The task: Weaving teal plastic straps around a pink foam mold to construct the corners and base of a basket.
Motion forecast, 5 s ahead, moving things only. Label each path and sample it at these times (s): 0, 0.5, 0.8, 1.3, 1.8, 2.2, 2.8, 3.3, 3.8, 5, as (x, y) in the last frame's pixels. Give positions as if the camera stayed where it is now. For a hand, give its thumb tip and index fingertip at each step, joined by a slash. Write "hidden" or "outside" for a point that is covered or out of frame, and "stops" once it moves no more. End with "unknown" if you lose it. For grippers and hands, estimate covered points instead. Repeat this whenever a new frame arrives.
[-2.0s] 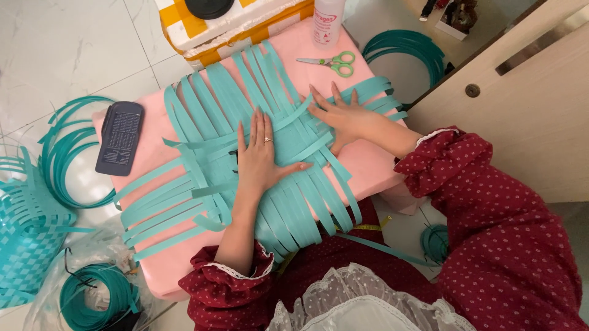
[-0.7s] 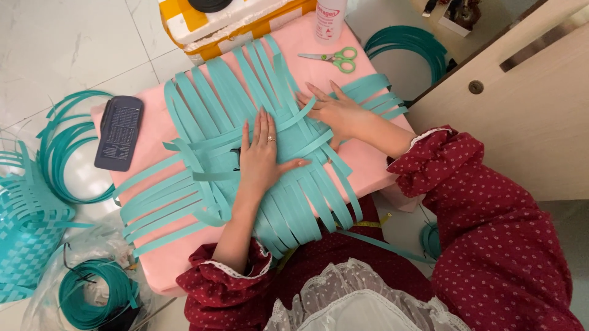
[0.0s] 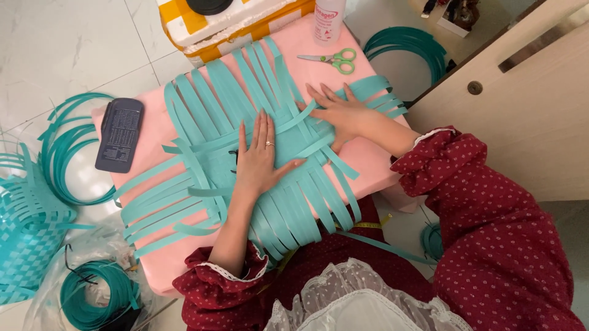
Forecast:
left hand: (306, 163)/(272, 116) (309, 172)/(272, 118) (308, 172)/(271, 118) (310, 169)/(280, 113) (167, 235)/(133, 220) (223, 234)/(183, 157) (224, 227)/(185, 158) (227, 225)/(186, 158) (230, 234)/(185, 158) (227, 225)/(189, 159)
right hand: (337, 156)/(309, 116) (339, 155)/(304, 110) (337, 156)/(310, 107) (346, 131)/(323, 121) (333, 112)/(320, 90) (306, 122)/(296, 107) (329, 137)/(310, 120) (322, 160)/(308, 135) (318, 170)/(305, 131) (316, 155)/(307, 142)

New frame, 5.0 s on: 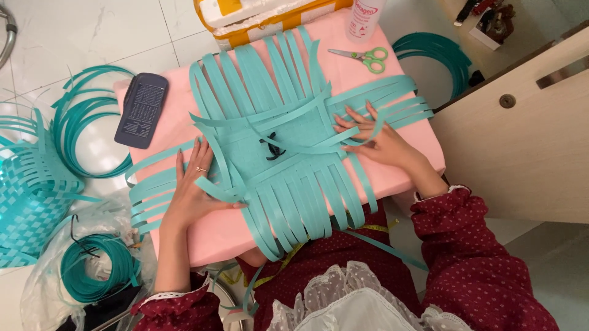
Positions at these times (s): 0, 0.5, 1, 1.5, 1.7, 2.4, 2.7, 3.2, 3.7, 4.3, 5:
left hand: (244, 211)/(214, 140) (245, 214)/(214, 141) (243, 209)/(212, 139) (263, 203)/(228, 129) (270, 202)/(231, 128) (279, 194)/(234, 130) (271, 191)/(233, 131) (272, 185)/(238, 130) (274, 186)/(240, 130) (271, 196)/(241, 118) (281, 193)/(256, 122)
right hand: (341, 151)/(334, 137) (343, 157)/(335, 133) (322, 196)/(318, 158) (294, 189)/(279, 132) (300, 187)/(281, 130) (297, 182)/(279, 134) (302, 193)/(278, 123) (303, 182)/(271, 106) (304, 181)/(264, 96) (304, 182)/(264, 105) (305, 180)/(257, 108)

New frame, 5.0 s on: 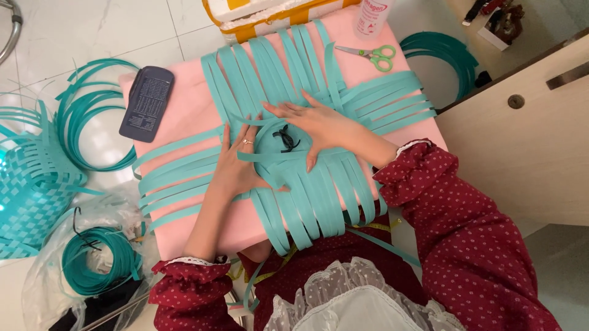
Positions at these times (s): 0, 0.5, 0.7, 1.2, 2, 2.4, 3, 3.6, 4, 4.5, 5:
left hand: (286, 190)/(263, 118) (285, 186)/(245, 114) (286, 185)/(245, 114) (283, 186)/(245, 114) (273, 184)/(245, 117) (266, 186)/(244, 118) (253, 202)/(239, 129) (249, 195)/(232, 129) (251, 204)/(224, 128) (253, 202)/(225, 127) (255, 210)/(225, 126)
right hand: (310, 177)/(264, 103) (309, 176)/(280, 86) (310, 176)/(276, 91) (309, 173)/(273, 96) (310, 188)/(274, 111) (313, 191)/(272, 114) (307, 181)/(273, 115) (295, 183)/(268, 112) (276, 198)/(266, 193) (368, 187)/(367, 177) (370, 145)/(371, 111)

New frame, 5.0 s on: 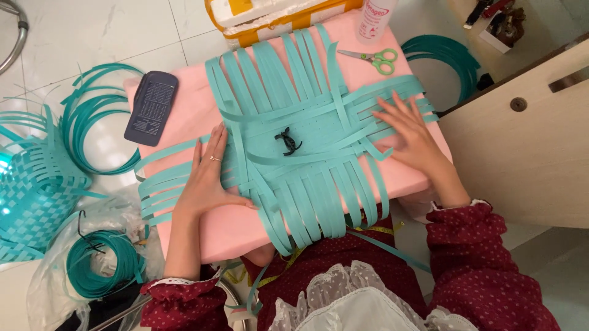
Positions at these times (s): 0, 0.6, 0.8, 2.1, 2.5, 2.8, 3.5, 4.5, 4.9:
left hand: (258, 213)/(228, 130) (305, 196)/(254, 115) (307, 193)/(258, 114) (346, 169)/(344, 99) (346, 183)/(325, 98) (343, 179)/(321, 96) (341, 179)/(323, 97) (339, 177)/(324, 101) (340, 180)/(323, 102)
right hand: (372, 148)/(372, 114) (356, 168)/(356, 108) (349, 175)/(355, 100) (364, 162)/(372, 120) (365, 169)/(416, 117) (348, 166)/(403, 115) (350, 168)/(394, 123) (375, 198)/(399, 185) (343, 196)/(342, 170)

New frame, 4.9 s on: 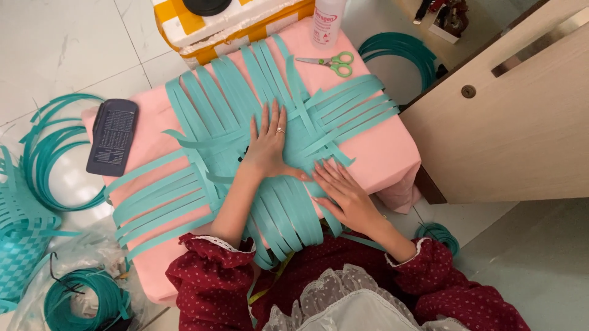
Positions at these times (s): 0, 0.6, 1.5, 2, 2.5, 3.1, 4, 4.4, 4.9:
left hand: (311, 183)/(284, 108) (303, 140)/(283, 110) (326, 223)/(317, 199) (332, 225)/(329, 200) (331, 226)/(329, 200) (340, 220)/(329, 190) (335, 216)/(331, 189) stops
right hand: (315, 198)/(309, 173) (312, 200)/(318, 161) (308, 178)/(297, 171) (300, 166)/(281, 169) (301, 165)/(268, 163) (301, 165)/(279, 160) (352, 159)/(353, 156) (344, 142)/(351, 144) (335, 144)/(342, 142)

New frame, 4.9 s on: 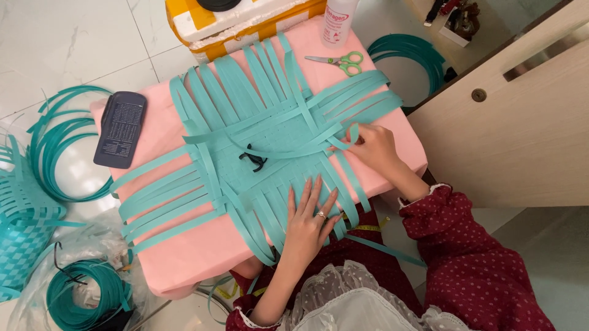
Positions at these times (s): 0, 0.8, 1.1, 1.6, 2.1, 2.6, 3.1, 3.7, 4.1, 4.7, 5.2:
left hand: (339, 215)/(339, 190) (337, 216)/(337, 189) (340, 198)/(318, 157) (334, 188)/(313, 158) (328, 184)/(306, 163) (324, 182)/(302, 164) (328, 193)/(303, 166) (296, 251)/(300, 243) (218, 211)/(193, 177) (225, 209)/(197, 177) (194, 199)/(172, 170)
right hand: (343, 143)/(350, 141) (346, 145)/(353, 139) (344, 147)/(352, 142) (345, 146)/(351, 141) (345, 147)/(351, 143) (342, 143)/(344, 144) (341, 142)/(346, 143) (329, 151)/(352, 138) (346, 141)/(352, 141) (330, 158)/(349, 149) (355, 103)/(349, 94)

